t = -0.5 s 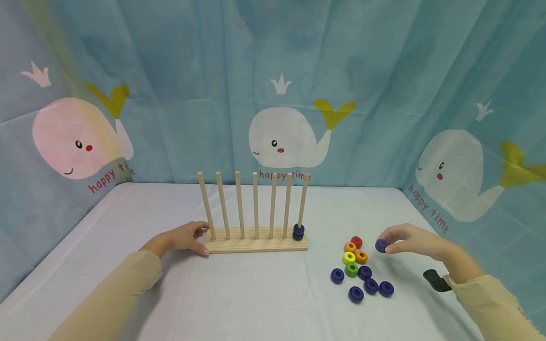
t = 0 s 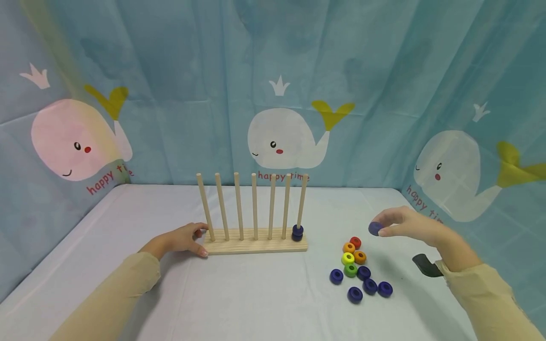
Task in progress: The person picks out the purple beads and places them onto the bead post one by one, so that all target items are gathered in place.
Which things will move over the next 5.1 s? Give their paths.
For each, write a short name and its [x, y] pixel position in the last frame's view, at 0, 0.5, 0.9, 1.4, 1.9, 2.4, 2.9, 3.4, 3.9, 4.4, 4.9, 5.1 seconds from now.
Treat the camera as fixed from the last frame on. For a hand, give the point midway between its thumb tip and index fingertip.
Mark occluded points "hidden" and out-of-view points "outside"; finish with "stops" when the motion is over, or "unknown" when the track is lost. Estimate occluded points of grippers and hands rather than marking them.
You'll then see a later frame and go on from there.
purple wooden bead: [375, 228] [368, 215] [359, 205] [348, 194] [339, 183] [327, 178] [317, 175] [310, 172] [304, 189] [299, 224] stops
right hand: [372, 232] [365, 218] [356, 207] [346, 196] [336, 186] [323, 180] [313, 177] [305, 173] [303, 173] [313, 176] [329, 182] [334, 187]

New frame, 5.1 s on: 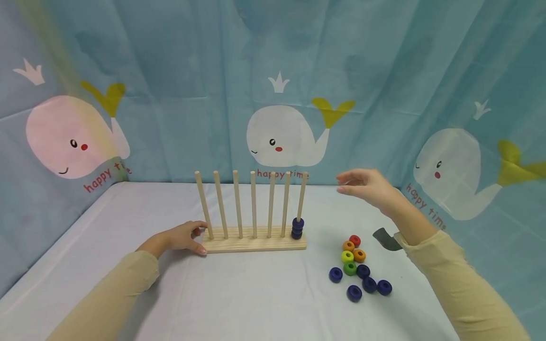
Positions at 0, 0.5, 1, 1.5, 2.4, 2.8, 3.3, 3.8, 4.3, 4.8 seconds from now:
purple wooden bead: [384, 287] [384, 287] [384, 287] [384, 287] [384, 287] [384, 287] [384, 286] [383, 280] [381, 268] [380, 250]
right hand: [333, 185] [342, 203] [356, 232] [377, 259] [384, 284] [383, 288] [383, 289] [382, 284] [379, 271] [379, 252]

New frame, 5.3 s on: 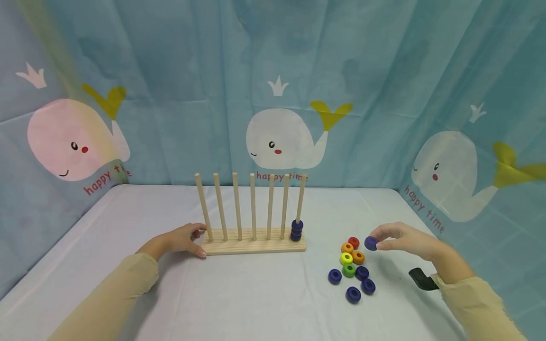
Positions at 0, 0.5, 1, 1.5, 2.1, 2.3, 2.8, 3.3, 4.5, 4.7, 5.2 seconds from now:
purple wooden bead: [371, 243] [363, 231] [352, 218] [341, 204] [330, 188] [329, 183] [323, 176] [317, 174] [306, 171] [306, 171] [297, 218]
right hand: [370, 245] [361, 234] [351, 220] [340, 205] [329, 190] [327, 185] [321, 179] [316, 176] [303, 173] [303, 172] [308, 173]

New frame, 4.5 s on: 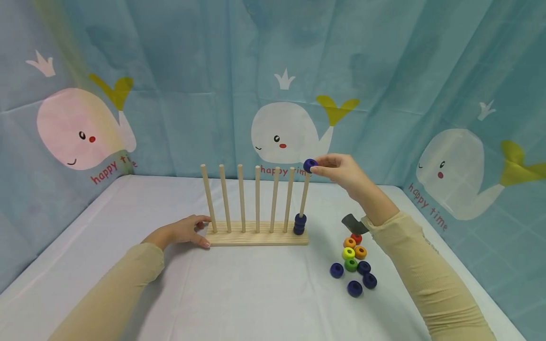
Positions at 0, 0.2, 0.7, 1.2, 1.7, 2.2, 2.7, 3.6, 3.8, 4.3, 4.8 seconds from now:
purple wooden bead: [311, 166] [310, 166] [301, 212] stops
right hand: [308, 168] [307, 167] [312, 168] [320, 175] [332, 190] [347, 218] [358, 244] [365, 267] [363, 269] [360, 273] [360, 273]

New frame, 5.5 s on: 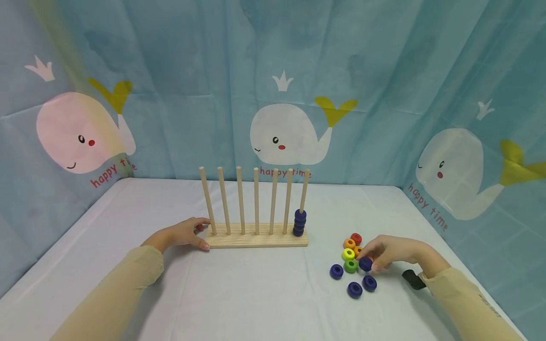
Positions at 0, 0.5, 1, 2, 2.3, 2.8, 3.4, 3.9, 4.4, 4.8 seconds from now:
purple wooden bead: [365, 263] [365, 250] [361, 235] [354, 219] [353, 216] [349, 207] [343, 196] [336, 183] [329, 173] [321, 169]
right hand: [361, 268] [361, 253] [356, 239] [351, 224] [350, 219] [346, 211] [340, 197] [333, 185] [326, 175] [318, 172]

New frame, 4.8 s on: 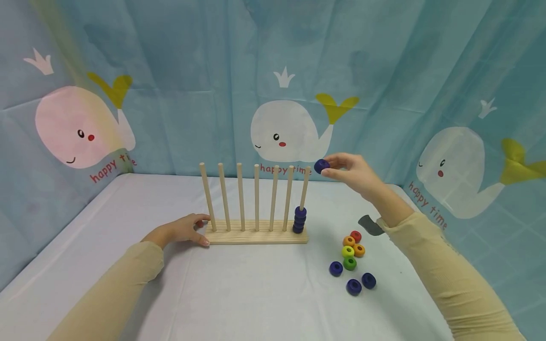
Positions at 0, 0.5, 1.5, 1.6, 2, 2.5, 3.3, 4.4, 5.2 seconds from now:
purple wooden bead: [322, 167] [313, 164] [302, 205] stops
right hand: [318, 169] [309, 165] [308, 163] [309, 164] [315, 171] [324, 191] [340, 228] [359, 257] [366, 275]

